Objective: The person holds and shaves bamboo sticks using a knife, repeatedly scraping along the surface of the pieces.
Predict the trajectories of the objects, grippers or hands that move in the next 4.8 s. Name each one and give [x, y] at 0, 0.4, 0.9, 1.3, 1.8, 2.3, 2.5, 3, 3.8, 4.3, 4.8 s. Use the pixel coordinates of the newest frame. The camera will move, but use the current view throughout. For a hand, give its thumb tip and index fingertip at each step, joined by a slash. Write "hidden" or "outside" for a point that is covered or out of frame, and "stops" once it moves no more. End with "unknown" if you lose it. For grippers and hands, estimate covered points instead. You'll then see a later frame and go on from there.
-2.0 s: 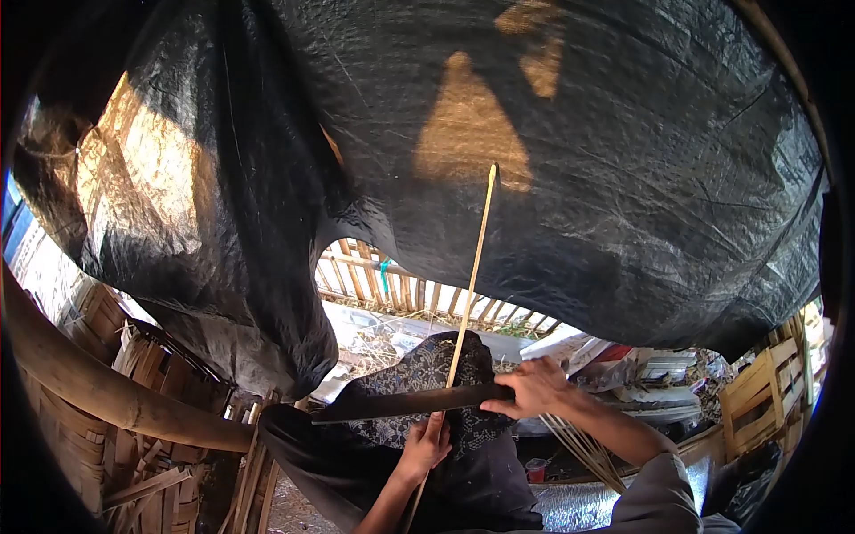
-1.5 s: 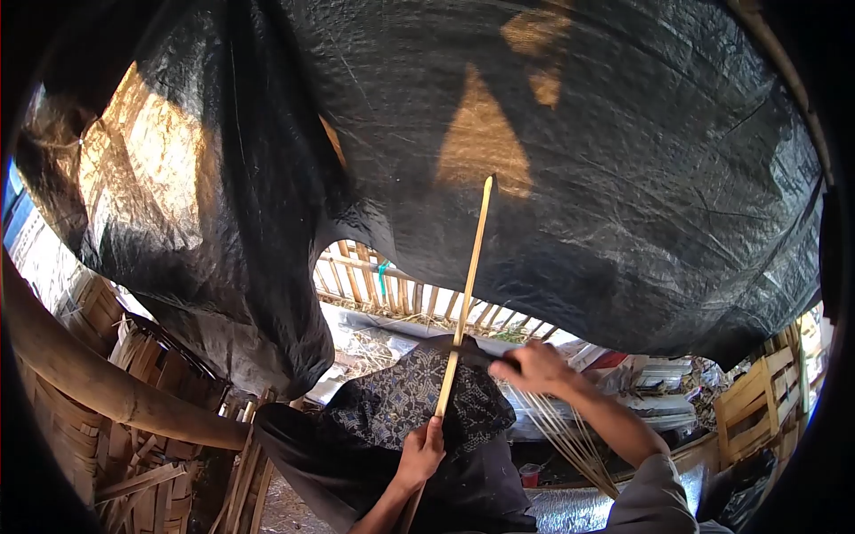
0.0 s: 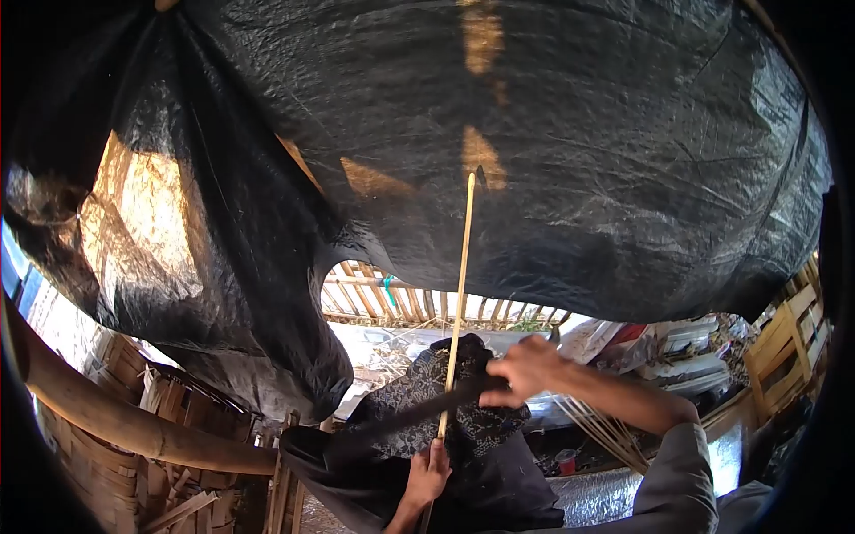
long flat bamboo strip: [453, 355] [450, 354] [453, 357] [448, 356] [448, 353] [434, 364] [436, 373] [443, 369] [440, 348] [445, 347] [447, 343]
dark-bladed machete: [430, 409] [426, 372] [422, 426] [428, 376] [416, 424] [409, 404] [420, 319] [408, 417] [450, 273] [433, 384] [436, 373]
left hand: [443, 447]/[442, 463] [428, 429]/[442, 452] [441, 405]/[456, 423] [437, 402]/[446, 426] [440, 405]/[445, 427] [433, 393]/[439, 414] [433, 405]/[442, 429] [438, 409]/[446, 433] [425, 407]/[437, 437] [427, 413]/[437, 440] [427, 414]/[442, 443]
right hand: [485, 398]/[504, 373] [488, 381]/[505, 366] [485, 422]/[507, 398] [482, 379]/[502, 363] [468, 413]/[491, 387] [457, 393]/[479, 363] [465, 336]/[489, 318] [455, 404]/[480, 369] [490, 315]/[508, 318] [495, 381]/[512, 360] [497, 372]/[515, 357]

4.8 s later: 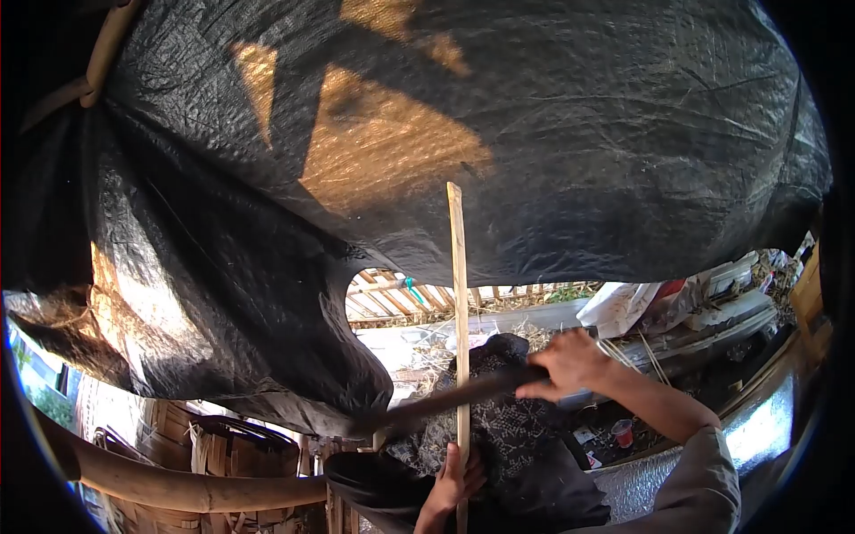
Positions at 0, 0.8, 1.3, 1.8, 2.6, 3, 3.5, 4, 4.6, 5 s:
long flat bamboo strip: [462, 360] [460, 363] [460, 377] [461, 385] [471, 389] [464, 390] [463, 382] [464, 384] [465, 410] [462, 401]
dark-bladed machete: [454, 396] [450, 409] [448, 400] [449, 425] [454, 360] [446, 339] [453, 343] [454, 390] [456, 382] [466, 305]
left hand: [449, 441]/[471, 466] [446, 438]/[468, 466] [444, 437]/[469, 466] [445, 441]/[467, 467] [458, 432]/[478, 460] [453, 425]/[474, 453] [452, 424]/[474, 453] [454, 423]/[472, 452] [455, 437]/[475, 466] [455, 441]/[473, 469]
right hand: [520, 387]/[540, 362] [519, 410]/[543, 377] [507, 401]/[538, 372] [502, 403]/[529, 370] [515, 376]/[538, 350] [503, 363]/[534, 345] [510, 364]/[532, 339] [509, 380]/[528, 352] [507, 357]/[532, 329] [521, 336]/[543, 318]

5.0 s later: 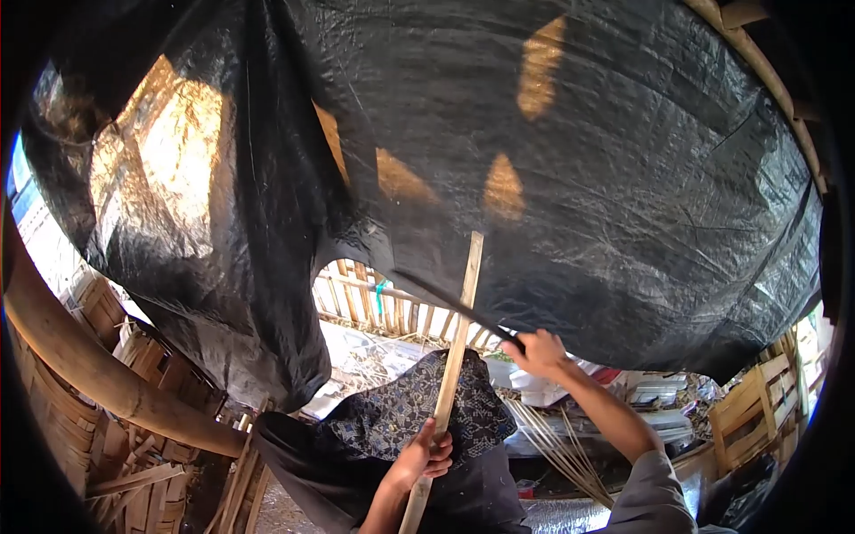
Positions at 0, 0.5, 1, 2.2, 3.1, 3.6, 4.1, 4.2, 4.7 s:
long flat bamboo strip: [449, 380] [448, 378] [444, 396] [451, 382] [430, 383] [426, 391] [420, 390] [420, 386] [433, 384]
dark-bladed machete: [464, 311] [419, 396] [433, 371] [419, 392] [392, 403] [380, 407] [383, 422] [378, 403] [394, 411]
left hand: [430, 417]/[440, 446] [432, 407]/[446, 411] [441, 427]/[442, 441] [439, 422]/[446, 427] [413, 418]/[423, 440] [407, 427]/[418, 451] [400, 427]/[411, 453] [400, 425]/[412, 452] [411, 422]/[422, 453]
right hand: [503, 347]/[517, 344] [473, 407]/[491, 381] [487, 396]/[499, 372] [468, 411]/[496, 394] [441, 425]/[469, 405] [437, 413]/[462, 392] [438, 429]/[461, 409] [438, 424]/[459, 406] [451, 434]/[472, 415]

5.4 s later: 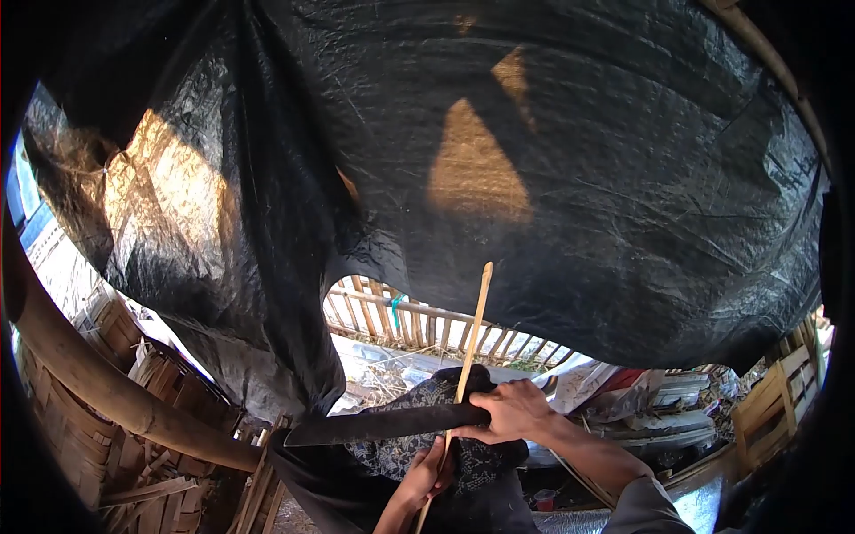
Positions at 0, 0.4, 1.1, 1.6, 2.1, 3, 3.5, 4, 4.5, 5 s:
long flat bamboo strip: [460, 394] [458, 391] [453, 408] [457, 412] [461, 415] [459, 422] [462, 413] [469, 411] [470, 398] [458, 382]
dark-bladed machete: [401, 423] [400, 429] [432, 400] [444, 390] [453, 372] [437, 412] [439, 391] [427, 447] [424, 396] [421, 376]
left hand: [436, 435]/[448, 464] [435, 439]/[443, 467] [433, 440]/[437, 471] [441, 445]/[446, 473] [448, 454]/[447, 476] [444, 462]/[444, 478] [445, 461]/[449, 486] [455, 464]/[448, 472] [437, 456]/[455, 476] [431, 438]/[448, 454]
right hand: [457, 437]/[483, 408] [461, 442]/[485, 412] [495, 406]/[514, 388] [500, 405]/[520, 389] [507, 393]/[523, 384] [493, 413]/[518, 399] [496, 394]/[513, 384] [476, 447]/[507, 416] [465, 431]/[501, 422] [459, 411]/[489, 408]

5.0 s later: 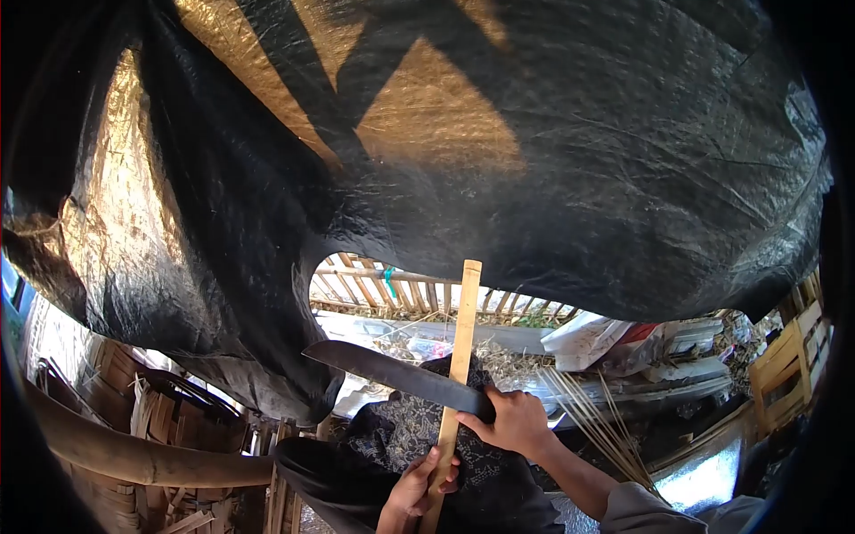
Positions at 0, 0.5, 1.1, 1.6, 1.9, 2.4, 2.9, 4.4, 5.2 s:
long flat bamboo strip: [457, 379] [439, 378] [432, 390] [437, 400] [442, 416] [443, 405] [445, 400] [469, 381] [450, 369]
dark-bladed machete: [412, 380] [396, 383] [395, 407] [414, 409] [418, 388] [399, 370] [415, 363] [454, 344] [524, 415]
left hand: [432, 448]/[454, 462] [419, 447]/[443, 460] [422, 440]/[441, 458] [426, 441]/[443, 458] [432, 447]/[446, 463] [448, 449]/[437, 459] [452, 452]/[437, 465] [456, 454]/[459, 463] [425, 426]/[429, 449]
right hand: [460, 418]/[495, 408] [445, 417]/[478, 404] [449, 441]/[479, 409] [468, 452]/[493, 420] [475, 439]/[495, 410] [464, 407]/[480, 387] [475, 403]/[491, 382] [506, 356]/[530, 364] [535, 450]/[523, 443]

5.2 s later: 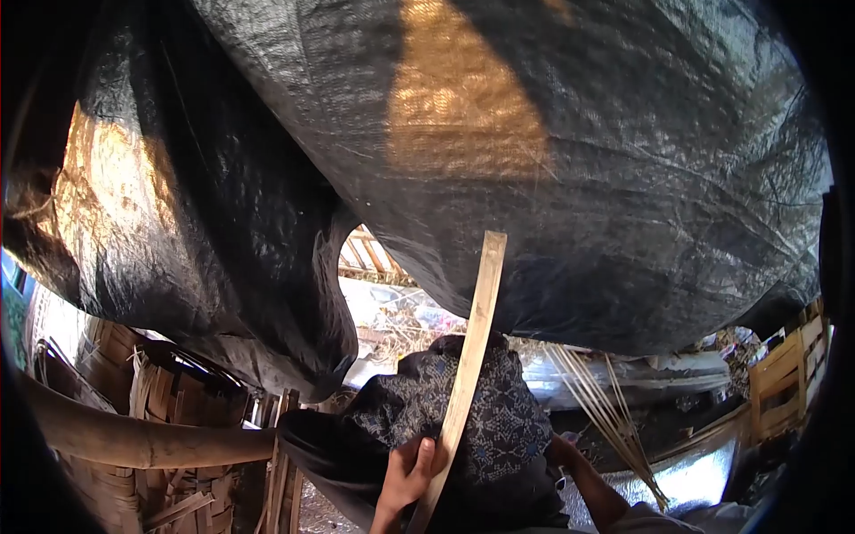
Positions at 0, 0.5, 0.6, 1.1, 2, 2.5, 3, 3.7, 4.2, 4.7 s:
long flat bamboo strip: [466, 380] [456, 391] [456, 385] [475, 372] [473, 366] [479, 356] [478, 374] [485, 383] [480, 398] [474, 406]
dark-bladed machete: [530, 422] [554, 452] [555, 445] [609, 404] [409, 381] [412, 356] [411, 377] [406, 386] [401, 399] [401, 400]
left hand: [433, 440]/[434, 461] [459, 490]/[443, 485] [459, 479]/[449, 476] [473, 411]/[482, 404] [457, 414]/[465, 426] [462, 431]/[455, 434] [462, 412]/[473, 421] [466, 455]/[463, 461] [468, 448]/[464, 443] [467, 449]/[468, 450]
right hand: [533, 453]/[522, 444] [557, 442]/[547, 441] [559, 442]/[549, 442] [594, 434]/[585, 418] [468, 402]/[502, 373] [466, 392]/[501, 365] [468, 412]/[501, 390] [464, 428]/[496, 402] [455, 445]/[493, 419] [460, 438]/[491, 413]

